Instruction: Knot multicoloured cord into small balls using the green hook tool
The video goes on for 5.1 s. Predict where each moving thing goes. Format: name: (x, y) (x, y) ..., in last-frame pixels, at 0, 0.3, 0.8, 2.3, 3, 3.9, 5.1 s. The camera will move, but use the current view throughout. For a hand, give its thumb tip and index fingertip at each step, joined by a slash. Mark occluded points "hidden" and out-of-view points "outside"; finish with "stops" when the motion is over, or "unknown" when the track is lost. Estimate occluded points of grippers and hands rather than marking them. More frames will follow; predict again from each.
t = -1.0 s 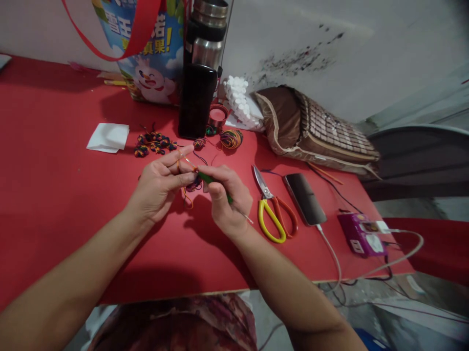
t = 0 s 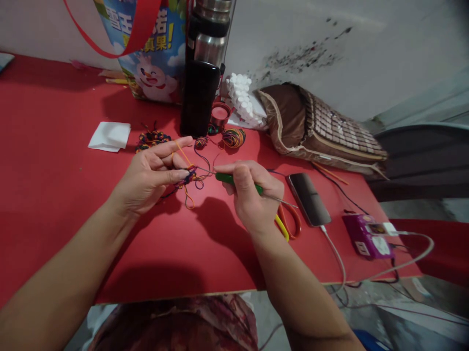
green-handled hook tool: (234, 181) (236, 183) (236, 178) (239, 184) (239, 182) hidden (222, 185)
multicoloured knotted cord piece: (188, 177) (188, 178) (191, 182) (204, 199) (199, 194) (191, 176) (202, 188)
left hand: (197, 172)/(194, 141) (195, 177)/(196, 144) (200, 179)/(200, 147) (206, 200)/(224, 171) (202, 192)/(211, 164) (196, 174)/(196, 153) (208, 183)/(209, 151)
right hand: (236, 162)/(212, 170) (237, 162)/(213, 171) (249, 146)/(217, 173) (247, 145)/(226, 186) (242, 153)/(222, 182) (188, 196)/(188, 178) (240, 149)/(207, 179)

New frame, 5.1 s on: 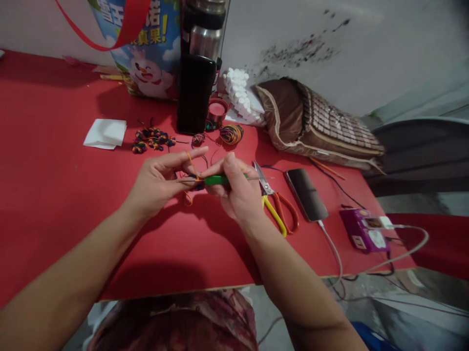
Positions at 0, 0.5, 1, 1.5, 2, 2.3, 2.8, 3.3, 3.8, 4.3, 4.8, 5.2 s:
green-handled hook tool: (218, 180) (216, 167) (212, 166) (212, 170) (210, 168) (213, 170) (214, 177) (224, 175) (233, 175) (236, 175) (220, 168) (215, 169)
multicoloured knotted cord piece: (199, 184) (199, 170) (195, 171) (197, 175) (195, 172) (196, 176) (195, 176) (188, 170) (187, 174) (186, 177) (199, 172) (196, 171)
left hand: (205, 179)/(205, 146) (200, 170)/(198, 138) (195, 167)/(193, 143) (198, 169)/(193, 139) (198, 166)/(194, 140) (201, 169)/(196, 142) (201, 168)/(194, 140) (196, 164)/(189, 136) (197, 169)/(195, 139) (195, 171)/(197, 143) (203, 169)/(197, 137) (202, 170)/(192, 131)
right hand: (236, 143)/(204, 175) (238, 131)/(205, 158) (224, 139)/(200, 159) (225, 146)/(202, 163) (224, 140)/(199, 157) (221, 146)/(199, 161) (219, 168)/(199, 163) (233, 153)/(207, 165) (240, 151)/(217, 169) (242, 144)/(220, 169) (243, 134)/(207, 156) (230, 141)/(203, 158)

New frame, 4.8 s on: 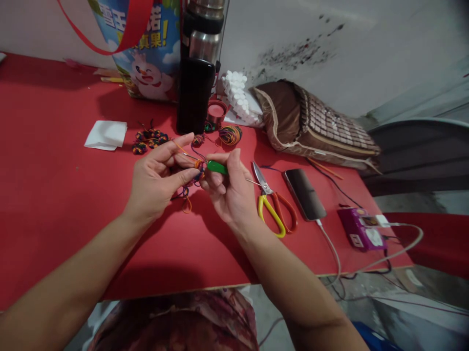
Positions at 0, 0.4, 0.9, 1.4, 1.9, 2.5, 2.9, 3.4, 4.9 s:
green-handled hook tool: (219, 169) (215, 169) (215, 168) (214, 169) (227, 176) (228, 175) (225, 177) (225, 179) (218, 170)
left hand: (203, 169)/(197, 138) (202, 170)/(192, 133) (201, 170)/(196, 132) (201, 175)/(196, 135) (202, 169)/(193, 136) (198, 168)/(193, 138) (197, 167)/(192, 133) (201, 168)/(193, 136) (200, 179)/(201, 141)
right hand: (242, 135)/(207, 157) (229, 142)/(203, 159) (219, 153)/(203, 158) (218, 163)/(202, 158) (203, 166)/(206, 159) (205, 165)/(207, 157) (201, 167)/(204, 161) (202, 169)/(205, 161) (224, 152)/(211, 165)

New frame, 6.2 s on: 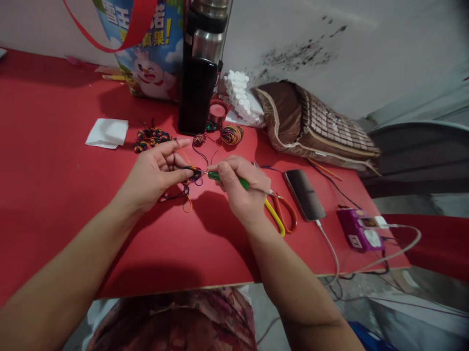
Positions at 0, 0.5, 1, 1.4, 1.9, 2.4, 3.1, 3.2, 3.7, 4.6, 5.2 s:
green-handled hook tool: (227, 179) (224, 181) (220, 182) (222, 173) (217, 165) (217, 172) (223, 178) (224, 177) (229, 178) (215, 169) (223, 171)
multicoloured knotted cord piece: (194, 175) (187, 168) (183, 169) (192, 176) (198, 167) (198, 172) (191, 170) (190, 170) (184, 171) (199, 173) (200, 176)
left hand: (199, 174)/(194, 143) (195, 163)/(190, 137) (189, 167)/(193, 139) (200, 171)/(201, 144) (203, 168)/(196, 137) (203, 168)/(195, 139) (198, 168)/(194, 139) (196, 166)/(193, 138) (194, 169)/(194, 140) (206, 170)/(192, 129) (206, 174)/(199, 142)
right hand: (217, 162)/(206, 175) (186, 184)/(180, 167) (205, 171)/(197, 178) (219, 156)/(209, 169) (224, 145)/(209, 156) (213, 159)/(204, 162) (220, 169)/(206, 166) (221, 169)/(207, 166) (224, 167)/(209, 170) (222, 151)/(205, 158) (233, 157)/(207, 162)

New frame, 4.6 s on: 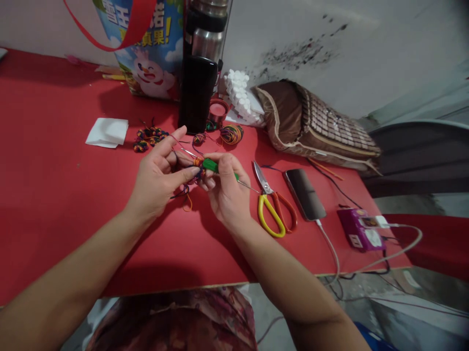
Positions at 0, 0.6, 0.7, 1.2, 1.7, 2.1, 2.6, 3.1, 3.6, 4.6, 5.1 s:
green-handled hook tool: (215, 168) (223, 170) (223, 168) (236, 176) (233, 178) (225, 192) (227, 184) (228, 177) (225, 171) (219, 165) (219, 168)
multicoloured knotted cord piece: (199, 173) (200, 175) (198, 177) (199, 190) (195, 184) (192, 176) (188, 171) (190, 173) (199, 178) (201, 169) (200, 172)
left hand: (206, 169)/(192, 128) (206, 173)/(200, 141) (205, 176)/(200, 140) (203, 194)/(210, 149) (197, 183)/(196, 146) (196, 174)/(194, 151) (193, 166)/(191, 134) (192, 169)/(201, 145) (204, 173)/(203, 142) (205, 169)/(200, 137) (204, 167)/(196, 135)
right hand: (222, 150)/(205, 157) (234, 156)/(207, 162) (244, 142)/(208, 163) (239, 147)/(220, 174) (224, 156)/(212, 178) (202, 184)/(195, 177) (187, 190)/(188, 175) (225, 152)/(207, 173) (247, 140)/(210, 167) (240, 137)/(205, 156) (231, 146)/(201, 163)

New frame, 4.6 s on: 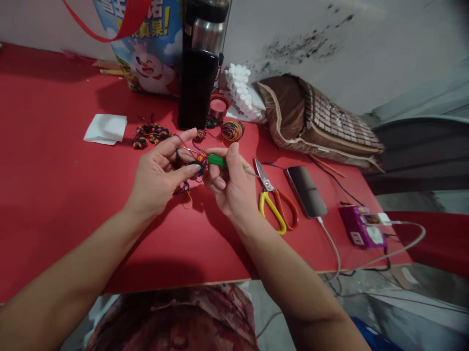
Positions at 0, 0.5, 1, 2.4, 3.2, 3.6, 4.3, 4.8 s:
green-handled hook tool: (219, 162) (219, 165) (221, 174) (241, 169) (218, 164) stops
multicoloured knotted cord piece: (201, 166) (200, 168) (198, 170) (190, 175) (192, 164) stops
left hand: (205, 166)/(200, 133) (204, 163)/(195, 131) (206, 165)/(197, 133) (201, 168)/(200, 136) (199, 159)/(188, 126) stops
right hand: (241, 132)/(205, 153) (232, 141)/(201, 159) (224, 169)/(203, 159) (247, 139)/(221, 168) (231, 139)/(204, 154) (215, 155)/(195, 155) (222, 150)/(202, 159) (225, 149)/(202, 157)

